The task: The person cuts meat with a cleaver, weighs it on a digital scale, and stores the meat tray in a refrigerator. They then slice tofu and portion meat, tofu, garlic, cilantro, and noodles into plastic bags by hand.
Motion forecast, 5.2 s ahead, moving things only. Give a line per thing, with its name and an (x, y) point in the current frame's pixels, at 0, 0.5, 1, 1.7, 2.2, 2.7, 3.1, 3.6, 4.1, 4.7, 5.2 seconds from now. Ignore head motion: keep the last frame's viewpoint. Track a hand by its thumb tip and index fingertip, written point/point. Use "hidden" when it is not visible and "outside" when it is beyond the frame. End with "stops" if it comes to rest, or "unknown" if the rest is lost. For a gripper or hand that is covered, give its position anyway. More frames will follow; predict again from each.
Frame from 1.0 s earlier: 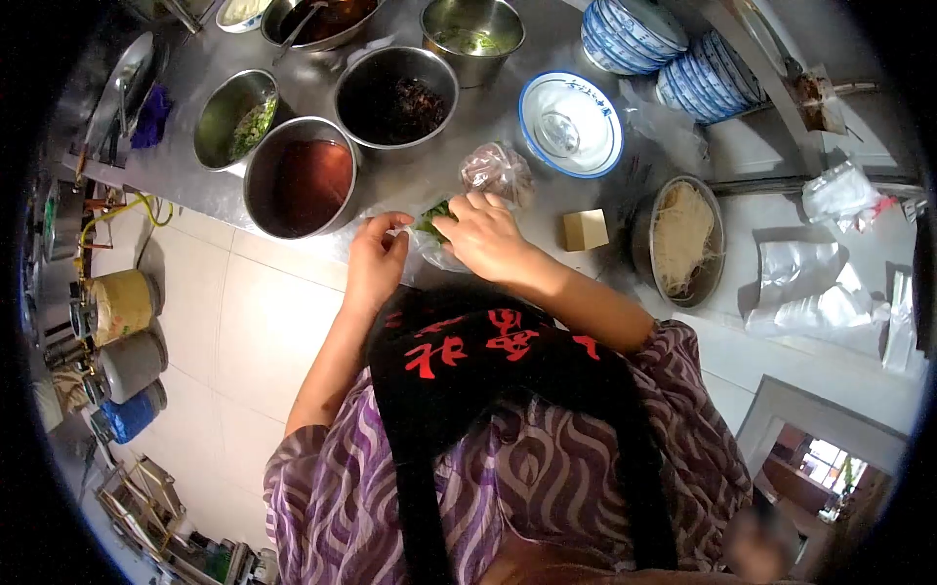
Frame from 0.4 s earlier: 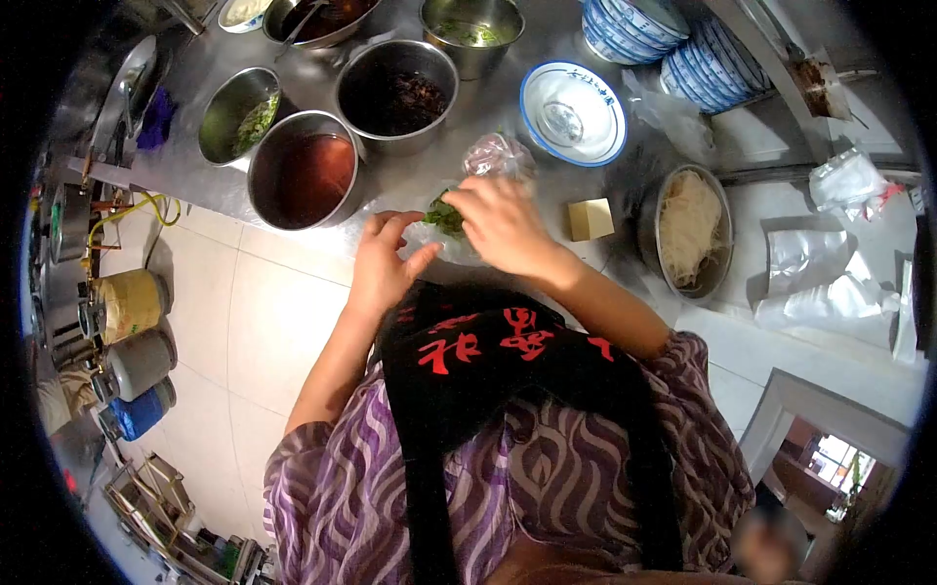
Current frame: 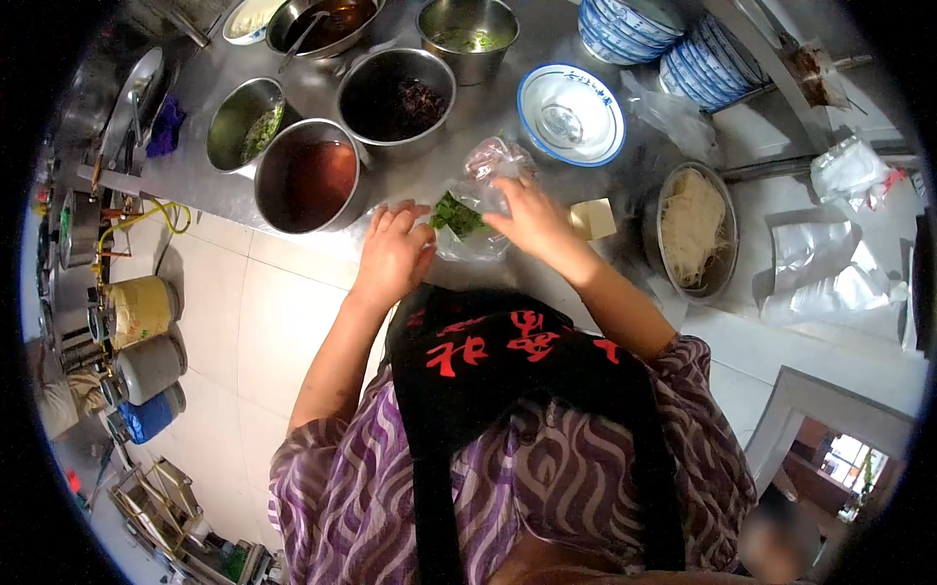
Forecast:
small clear plastic bag of cilantro: (460, 221) (524, 266) (574, 269) (566, 288) (567, 303) (581, 271) (566, 299) (537, 297) (568, 317) (631, 277) (635, 274)
large empty clear plastic bag: (829, 281) (829, 281) (829, 281) (829, 281) (829, 281) (829, 281) (829, 281) (829, 281) (829, 281) (829, 281) (829, 304)
left hand: (427, 251)/(429, 235) (439, 246)/(423, 242) (507, 271)/(495, 283) (556, 292)/(556, 282) (539, 290)/(556, 289) (515, 281)/(507, 281) (562, 305)/(568, 291) (534, 287)/(536, 278) (549, 301)/(567, 294) (585, 282)/(597, 261) (596, 282)/(610, 266)
right hand: (493, 213)/(501, 186) (582, 245)/(581, 245) (613, 276)/(615, 271) (578, 280)/(577, 275) (555, 294)/(543, 274) (615, 282)/(616, 280) (597, 289)/(602, 288) (562, 309)/(565, 304) (574, 296)/(564, 281) (682, 241)/(688, 227) (800, 309)/(800, 308)

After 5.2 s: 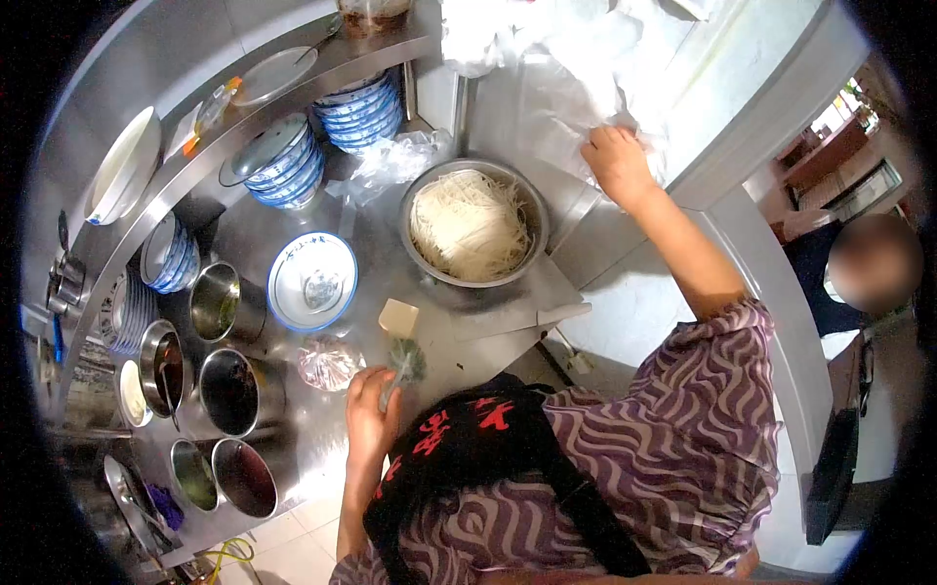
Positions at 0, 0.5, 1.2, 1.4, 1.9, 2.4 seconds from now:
small clear plastic bag of cilantro: (406, 360) hidden hidden hidden hidden (179, 528)
large empty clear plastic bag: (589, 124) (422, 283) (295, 545) outside outside (166, 563)
left hand: (395, 392)/(388, 375) (368, 363)/(377, 345) (295, 577)/(281, 561) outside outside outside
right hand: (591, 157)/(592, 155) (414, 398)/(401, 395) (304, 466)/(313, 472) (254, 539)/(266, 542) (205, 575)/(216, 574) (152, 530)/(156, 531)

